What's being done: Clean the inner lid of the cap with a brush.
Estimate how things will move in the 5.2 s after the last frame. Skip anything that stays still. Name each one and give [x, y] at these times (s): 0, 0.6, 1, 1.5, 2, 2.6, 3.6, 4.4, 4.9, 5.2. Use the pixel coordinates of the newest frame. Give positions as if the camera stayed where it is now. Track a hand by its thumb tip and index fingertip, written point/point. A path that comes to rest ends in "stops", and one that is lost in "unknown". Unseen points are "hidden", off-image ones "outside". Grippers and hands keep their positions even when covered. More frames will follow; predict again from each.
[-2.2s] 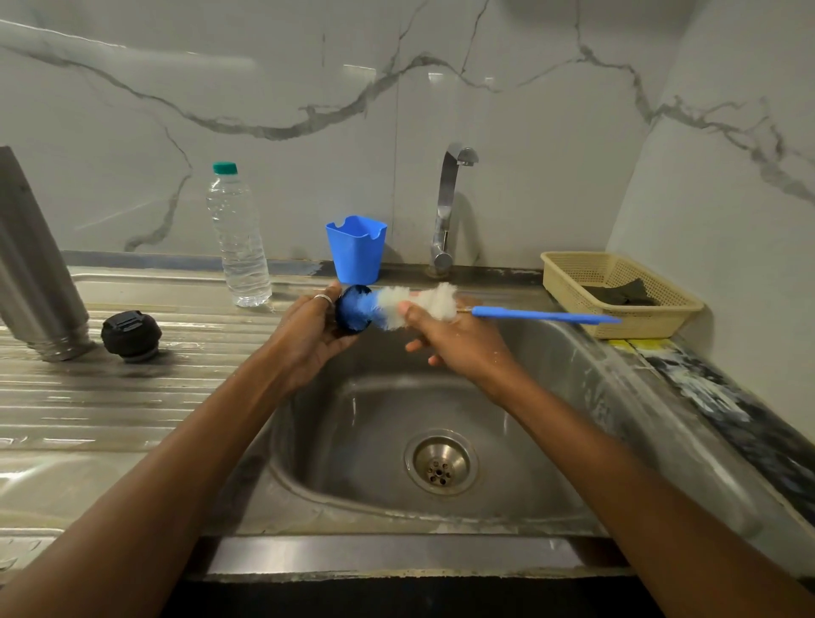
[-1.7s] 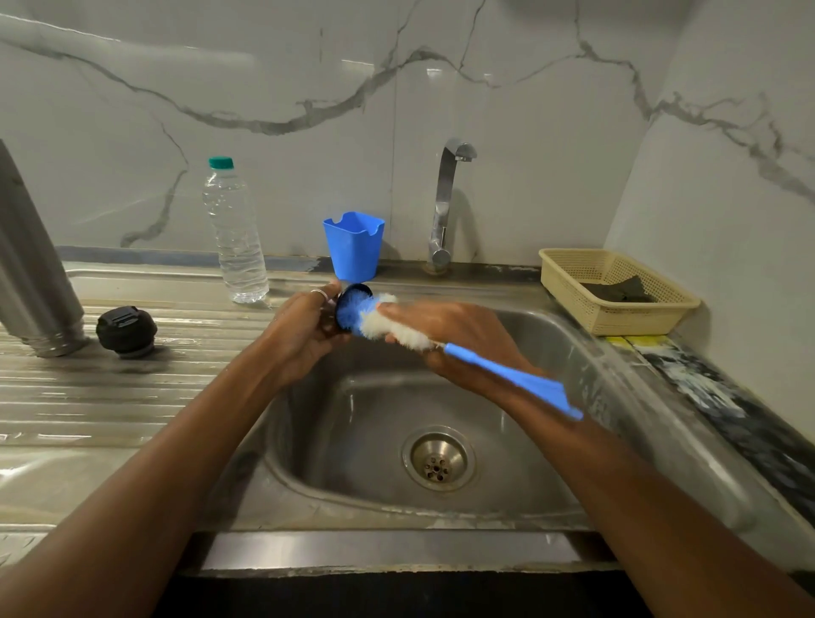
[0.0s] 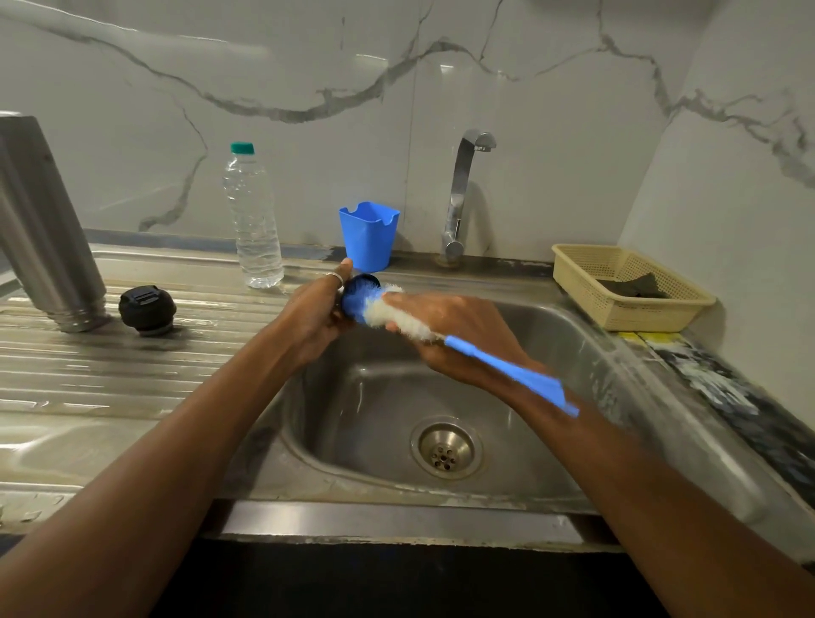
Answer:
blue and white bottle brush: [415, 329] [439, 299] [450, 293] [446, 292] [439, 297] [417, 330] [412, 337] [432, 295] [444, 289] [427, 307]
left hand: [354, 264]/[370, 278] [345, 262]/[360, 273] [348, 256]/[358, 268] [349, 259]/[359, 267] [350, 259]/[358, 262] [349, 257]/[362, 268] [350, 253]/[358, 266] [347, 252]/[356, 264] [345, 265]/[353, 272] [350, 254]/[363, 266]
right hand: [436, 280]/[439, 254] [398, 300]/[393, 287] [413, 282]/[405, 284] [413, 289]/[407, 283] [443, 302]/[443, 302] [432, 416]/[383, 433] [413, 313]/[385, 287] [437, 294]/[423, 281] [439, 268]/[426, 265] unknown

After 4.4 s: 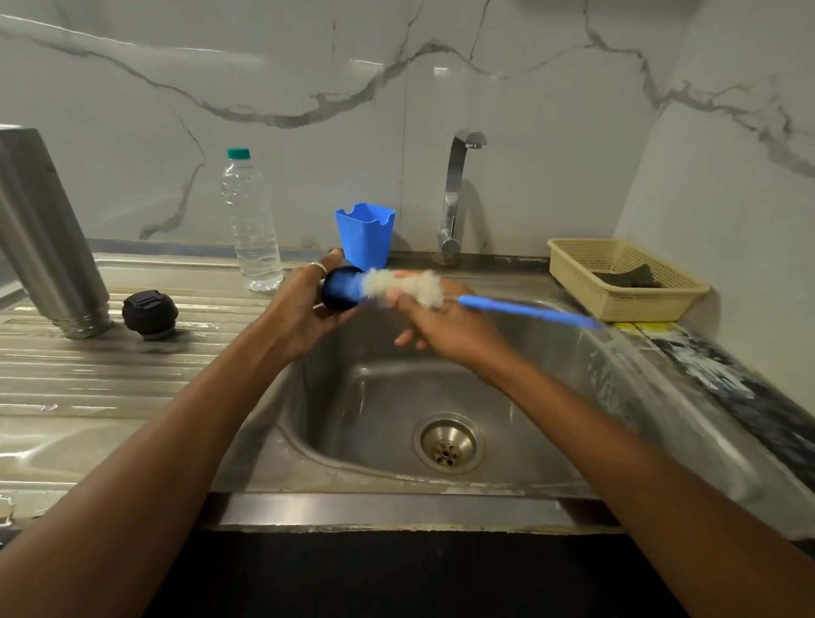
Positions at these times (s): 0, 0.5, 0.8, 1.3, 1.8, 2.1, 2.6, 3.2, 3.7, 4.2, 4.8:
blue and white bottle brush: [428, 291] [439, 285] [423, 302] [398, 330] [487, 257] [502, 246] [492, 250] [479, 247] [467, 250] [472, 257] [480, 254]
left hand: [343, 251]/[352, 263] [341, 265]/[350, 271] [346, 253]/[359, 265] [336, 246]/[350, 265] [324, 248]/[340, 263] [323, 251]/[343, 269] [345, 256]/[354, 266] [330, 280]/[342, 260] [344, 291]/[347, 278] [345, 298]/[352, 290] [343, 298]/[336, 283]
right hand: [432, 290]/[418, 277] [433, 264]/[421, 262] unknown

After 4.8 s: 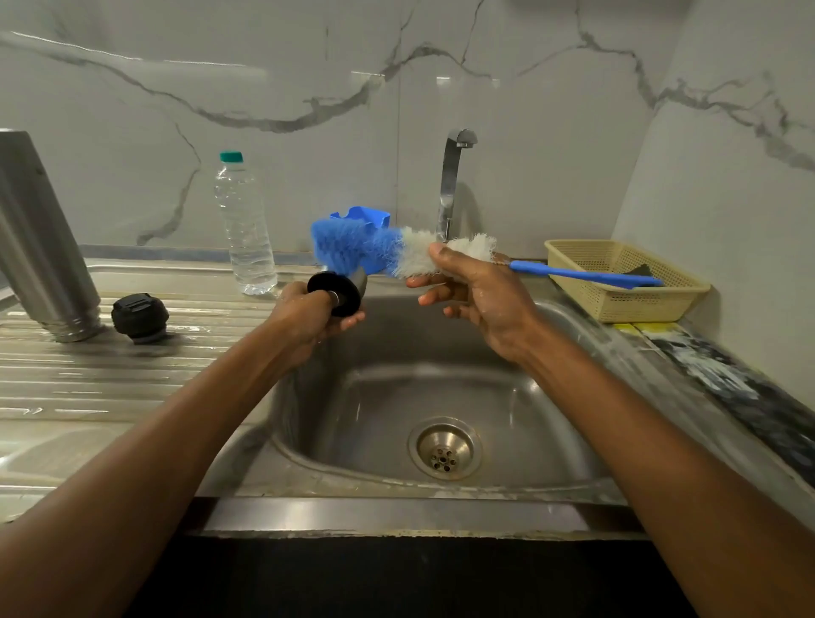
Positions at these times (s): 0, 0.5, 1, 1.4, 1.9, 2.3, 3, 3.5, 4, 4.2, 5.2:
steel flask cap with black lining: [337, 292] [341, 286] [340, 286] [346, 285] [351, 296] [354, 293] [348, 293] [358, 300] [344, 293] [348, 285] [344, 283]
left hand: [335, 300]/[329, 284] [341, 295]/[350, 288] [348, 293]/[355, 285] [344, 300]/[356, 294] [346, 302]/[350, 292] [344, 302]/[352, 300] [341, 294]/[343, 290] [342, 309]/[344, 282] [333, 304]/[341, 300] [332, 287]/[341, 301] [345, 291]/[355, 286]
right hand: [434, 244]/[420, 257] [427, 236]/[412, 250] [423, 236]/[409, 250] [431, 233]/[418, 248] [431, 242]/[419, 257] [434, 241]/[422, 255] [427, 246]/[414, 261] [418, 250]/[406, 264] [425, 248]/[411, 262] [428, 239]/[416, 254] [432, 242]/[418, 253]

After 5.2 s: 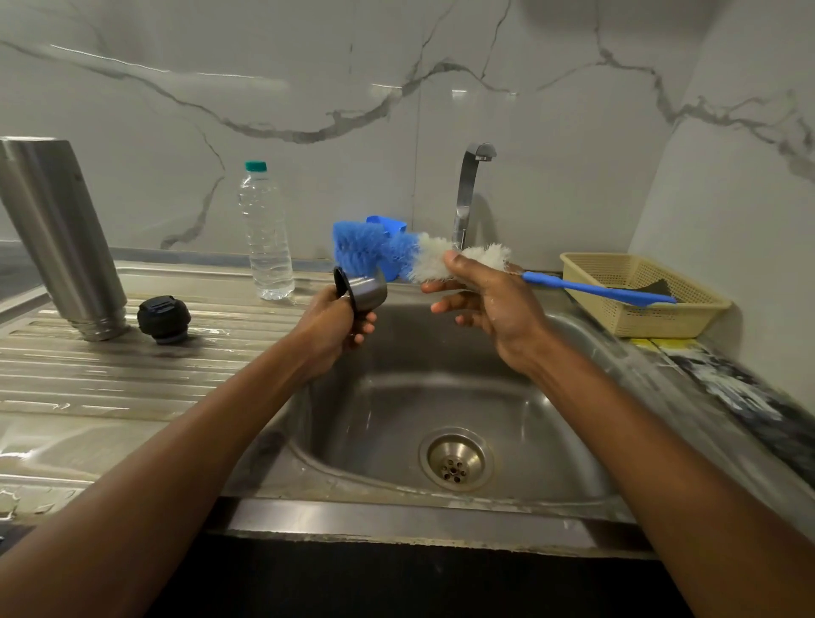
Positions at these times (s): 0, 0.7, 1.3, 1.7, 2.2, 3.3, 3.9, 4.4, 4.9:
blue and white bottle brush: [486, 260] [487, 262] [510, 257] [484, 258] [453, 275] [429, 301] [418, 312] [416, 316] [409, 315]
steel flask cap with black lining: [360, 291] [356, 284] [351, 279] [343, 277] [329, 277] [330, 279] [336, 284] [336, 285] [325, 283]
left hand: [361, 298]/[371, 294] [349, 312]/[369, 294] [354, 298]/[369, 293] [356, 279]/[357, 266] [346, 275]/[342, 265] [334, 293]/[344, 278] [340, 298]/[349, 277] [342, 296]/[349, 276] [318, 293]/[324, 286]
right hand: [450, 253]/[435, 264] [450, 251]/[433, 262] [472, 249]/[463, 262] [449, 249]/[436, 263] [421, 266]/[410, 263] [449, 303]/[402, 263] [438, 315]/[401, 299] [430, 316]/[394, 309] [423, 318]/[395, 308]

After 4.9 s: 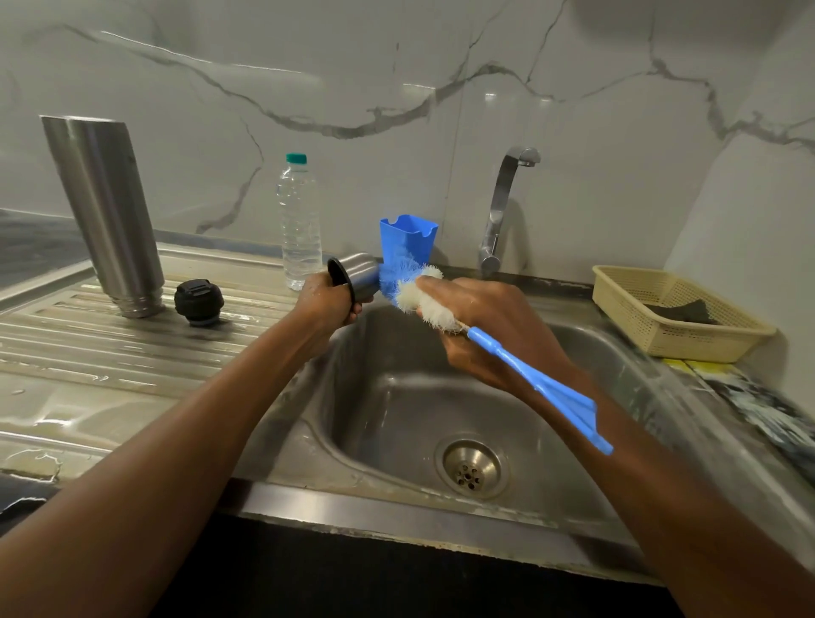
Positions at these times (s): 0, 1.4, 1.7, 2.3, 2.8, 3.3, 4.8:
blue and white bottle brush: [442, 316] [475, 285] [500, 273] [506, 276] [500, 286] [527, 270] [534, 266]
steel flask cap with black lining: [355, 278] [340, 278] [390, 289] [395, 294] [389, 271] [380, 282] [387, 306]
left hand: [348, 287]/[353, 281] [341, 290]/[342, 276] [366, 295]/[381, 281] [385, 292]/[392, 258] [380, 278]/[390, 257] [365, 271]/[375, 270] [367, 302]/[378, 313]
right hand: [456, 320]/[428, 308] [436, 288]/[423, 278] [461, 272]/[454, 253] [469, 278]/[463, 261] [468, 296]/[459, 288] [491, 279]/[484, 285] [495, 268]/[485, 277]

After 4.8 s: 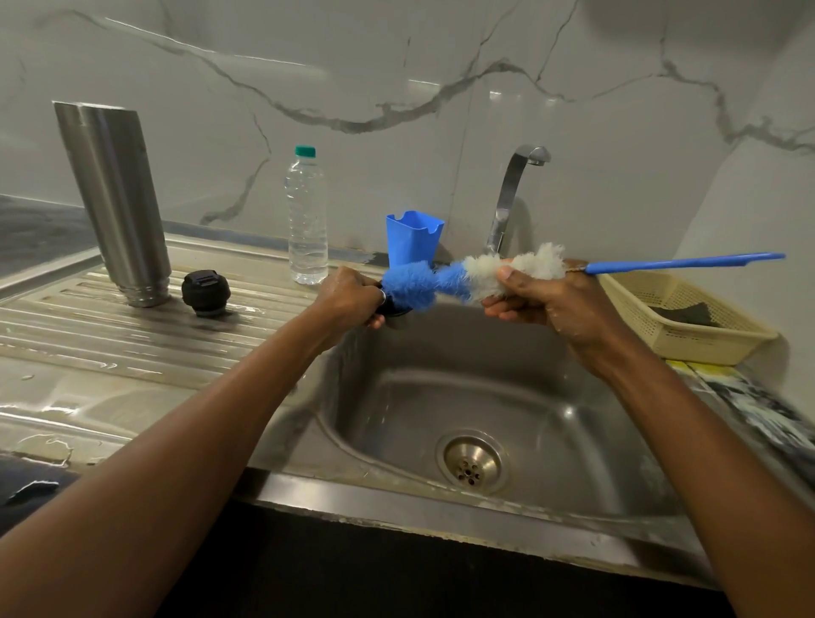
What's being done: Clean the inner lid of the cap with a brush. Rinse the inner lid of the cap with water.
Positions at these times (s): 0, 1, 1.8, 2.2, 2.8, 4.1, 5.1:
blue and white bottle brush: [541, 265] [455, 122] [444, 176] stops
steel flask cap with black lining: [393, 301] [414, 334] [414, 339] [413, 342] [414, 342] [509, 303] [503, 305]
left hand: [374, 297]/[384, 308] [391, 327]/[391, 337] [396, 327]/[394, 334] [394, 331]/[392, 341] [393, 333]/[393, 343] [518, 264]/[521, 293] [498, 275]/[509, 306]
right hand: [503, 266]/[493, 275] [450, 132]/[454, 143] [500, 239]/[503, 249] [495, 259]/[496, 255] [495, 257]/[494, 260] [520, 292]/[505, 301] [511, 285]/[496, 293]

